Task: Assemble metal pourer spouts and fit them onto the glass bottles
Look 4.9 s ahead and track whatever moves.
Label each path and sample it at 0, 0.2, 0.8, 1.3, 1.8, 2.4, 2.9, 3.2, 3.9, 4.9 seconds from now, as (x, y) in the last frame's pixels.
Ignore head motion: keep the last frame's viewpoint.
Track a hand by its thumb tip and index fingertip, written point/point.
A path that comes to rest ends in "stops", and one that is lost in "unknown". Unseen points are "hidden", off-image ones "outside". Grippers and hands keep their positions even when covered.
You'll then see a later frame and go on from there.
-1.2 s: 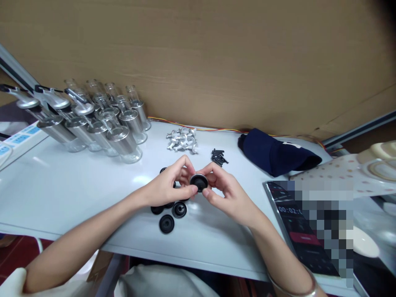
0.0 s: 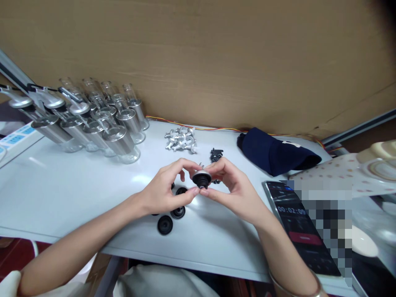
metal pourer spout with black stopper: (201, 177) (201, 178) (199, 176) (198, 174) (199, 179) (198, 176) (196, 172) (196, 173) (198, 178) (242, 153)
black spout flip lever: hidden hidden hidden (224, 162) (224, 157) (205, 161) (203, 159) (201, 158) (202, 163) (247, 136)
steel-sleeved glass bottle: (121, 143) (121, 143) (121, 143) (121, 143) (121, 143) (121, 143) (121, 143) (121, 143) (121, 143) (131, 139)
left hand: (196, 188)/(202, 173) (200, 193)/(204, 176) (200, 188)/(208, 171) (198, 185)/(206, 181) (199, 193)/(200, 152) (201, 191)/(205, 155) (198, 186)/(202, 151) (197, 186)/(200, 151) (203, 193)/(199, 158) (131, 119)/(112, 102)
right hand: (198, 188)/(207, 179) (198, 188)/(210, 180) (208, 179)/(207, 177) (228, 166)/(220, 166) (227, 159)/(230, 166) (213, 166)/(206, 168) (202, 175)/(203, 161) (199, 179)/(200, 156) (197, 188)/(208, 168) (235, 159)/(245, 147)

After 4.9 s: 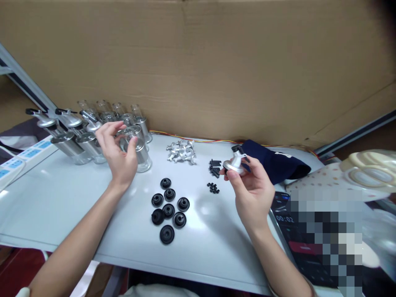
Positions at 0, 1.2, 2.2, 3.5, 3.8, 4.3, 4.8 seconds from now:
metal pourer spout with black stopper: (234, 164) (234, 172) (231, 178) (232, 181) (230, 182) (229, 186) (230, 186)
black spout flip lever: (237, 149) (245, 155) (237, 156) (237, 161) (230, 164) (237, 178) (238, 182)
steel-sleeved glass bottle: (138, 152) (219, 201) (216, 203) (214, 205) (214, 206) (213, 207) (214, 210)
left hand: (139, 135)/(125, 122) (223, 196)/(231, 158) (220, 201)/(235, 173) (221, 202)/(230, 187) (221, 202)/(225, 189) (218, 201)/(233, 194) (225, 204)/(231, 201)
right hand: (228, 169)/(236, 158) (216, 192)/(234, 172) (218, 196)/(232, 171) (224, 199)/(229, 180) (223, 198)/(225, 182) (222, 200)/(227, 192) (240, 214)/(225, 197)

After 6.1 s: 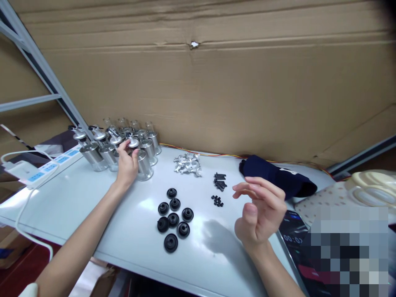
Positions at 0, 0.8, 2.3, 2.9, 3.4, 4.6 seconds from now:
metal pourer spout with black stopper: (133, 142) (120, 135) stops
black spout flip lever: (131, 135) hidden (112, 127) stops
steel-sleeved glass bottle: (142, 163) (140, 145) stops
steel-sleeved glass bottle: (153, 141) (153, 141) (153, 141) (136, 99) (56, 121) (141, 163)
steel-sleeved glass bottle: (148, 149) (148, 149) (148, 153) (107, 105) outside (115, 167)
left hand: (137, 150)/(128, 141) (136, 117)/(132, 118) (146, 143)/(142, 143) (120, 78)/(121, 85) outside/(13, 94) (112, 148)/(115, 144)
right hand: (247, 201)/(246, 186) (251, 200)/(247, 187) (252, 190)/(239, 184) (253, 185)/(240, 181) (212, 180)/(209, 181) (146, 175)/(150, 163)

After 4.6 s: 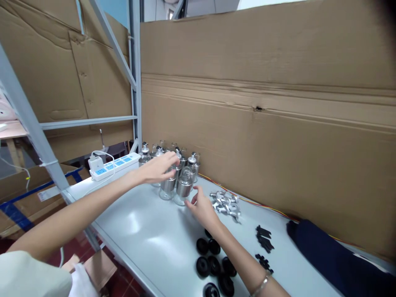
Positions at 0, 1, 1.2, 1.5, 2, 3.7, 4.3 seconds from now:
steel-sleeved glass bottle: hidden hidden (135, 133) (114, 140) (142, 175) (147, 165) (146, 166)
steel-sleeved glass bottle: hidden hidden (147, 136) (128, 145) (153, 179) (160, 171) (160, 171)
left hand: (173, 167)/(175, 165) (166, 142)/(161, 144) (150, 121)/(144, 124) (133, 129)/(127, 132) (156, 162)/(150, 164) (139, 153)/(148, 155) (140, 153)/(148, 157)
right hand: (187, 200)/(191, 188) (206, 199)/(204, 194) (206, 202)/(204, 197) (202, 205)/(199, 201) (191, 208)/(194, 191) (173, 191)/(200, 172) (162, 196)/(160, 184)

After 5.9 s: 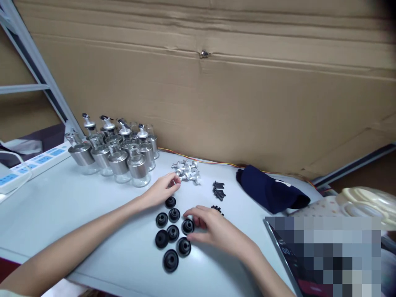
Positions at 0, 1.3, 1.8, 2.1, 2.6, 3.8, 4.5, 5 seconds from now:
bare metal pourer spout: (181, 177) (196, 200) (202, 201) (199, 202) (200, 201) (193, 210) (190, 208) (192, 214)
small black spout tip: hidden hidden hidden hidden hidden hidden (218, 208) (203, 206)
left hand: (179, 184)/(179, 186) (198, 206)/(186, 206) (180, 179)/(181, 188) (178, 180)/(179, 184) (158, 217)/(161, 213) (188, 211)/(190, 211) (181, 206)/(184, 209) (184, 209)/(187, 215)
right hand: (188, 236)/(182, 221) (203, 206)/(207, 209) (210, 197)/(207, 197) (209, 198)/(206, 198) (210, 197)/(207, 198) (203, 200)/(199, 202) (223, 208)/(218, 210) (206, 205)/(202, 206)

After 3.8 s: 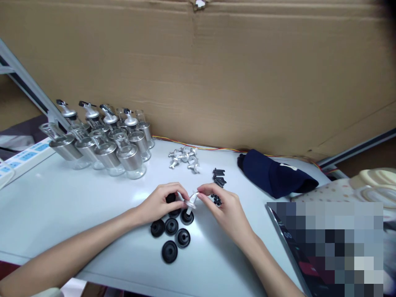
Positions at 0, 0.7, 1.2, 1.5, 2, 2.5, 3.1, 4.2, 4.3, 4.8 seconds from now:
bare metal pourer spout: (191, 202) (188, 200) (190, 207) (189, 206) (188, 204) (188, 206) (189, 206) (198, 192) (199, 191) (200, 189)
small black spout tip: hidden (218, 196) (202, 198) (202, 197) (200, 197) (201, 198) (199, 201) hidden hidden hidden
round black stopper: (170, 197) hidden hidden hidden hidden hidden hidden (168, 195) (167, 196) (182, 190)
left hand: (186, 203)/(189, 202) (178, 198)/(182, 201) (181, 201)/(184, 208) (181, 200)/(184, 207) (181, 198)/(183, 204) (182, 200)/(182, 207) (182, 201)/(183, 209) (163, 199)/(178, 195) (166, 197)/(175, 197) (181, 193)/(182, 187)
right hand: (202, 191)/(197, 193) (224, 197)/(218, 198) (205, 197)/(201, 198) (201, 199)/(198, 199) (202, 199)/(200, 199) (200, 197)/(199, 202) (199, 199)/(198, 204) (201, 194)/(202, 193) (203, 194)/(204, 190) (204, 193)/(200, 190)

